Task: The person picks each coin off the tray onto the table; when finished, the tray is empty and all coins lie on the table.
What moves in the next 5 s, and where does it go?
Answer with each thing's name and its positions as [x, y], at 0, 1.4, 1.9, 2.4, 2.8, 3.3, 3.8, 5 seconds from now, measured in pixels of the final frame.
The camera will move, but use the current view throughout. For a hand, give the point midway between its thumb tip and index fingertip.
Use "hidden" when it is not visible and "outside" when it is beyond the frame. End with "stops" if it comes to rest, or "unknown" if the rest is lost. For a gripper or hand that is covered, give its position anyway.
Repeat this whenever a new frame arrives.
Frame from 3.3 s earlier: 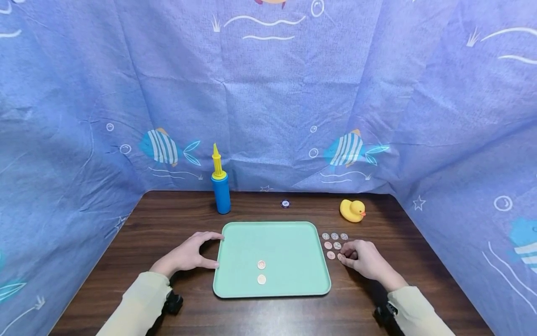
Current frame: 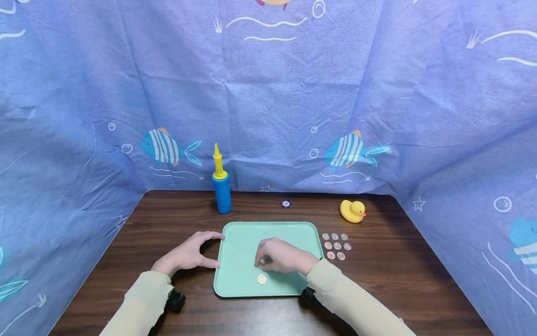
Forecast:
copper coin: [261, 264] [262, 264] [269, 264] [281, 260] [301, 252] [323, 251] [345, 255] [350, 256]
right hand: [257, 270] [258, 267] [266, 269] [280, 264] [299, 254] [323, 254] [346, 256] [352, 259]

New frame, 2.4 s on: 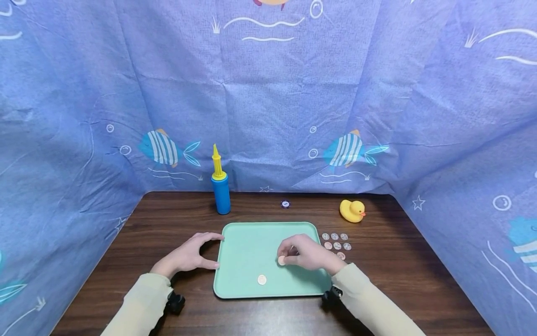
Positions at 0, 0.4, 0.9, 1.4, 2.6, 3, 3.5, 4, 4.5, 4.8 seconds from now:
copper coin: [281, 260] [301, 252] [323, 251] [345, 255] [350, 256] stops
right hand: [279, 264] [299, 255] [322, 254] [345, 256] [352, 258] [352, 254] [324, 245] [284, 261] [264, 283] [261, 287]

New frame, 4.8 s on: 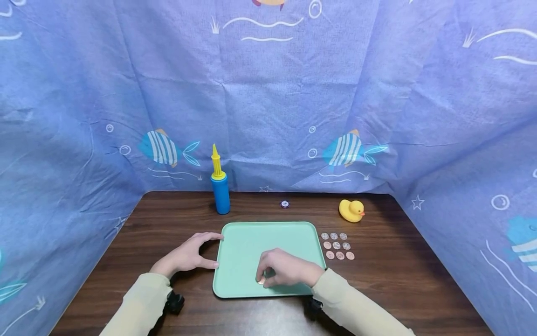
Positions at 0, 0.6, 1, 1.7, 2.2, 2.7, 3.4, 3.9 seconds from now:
copper coin: [261, 280] [260, 279] [260, 280] [266, 273] [292, 257] [321, 253] [337, 264] [335, 267]
right hand: [260, 286] [258, 283] [257, 282] [263, 279] [290, 261] [322, 255] [337, 266] [336, 267]

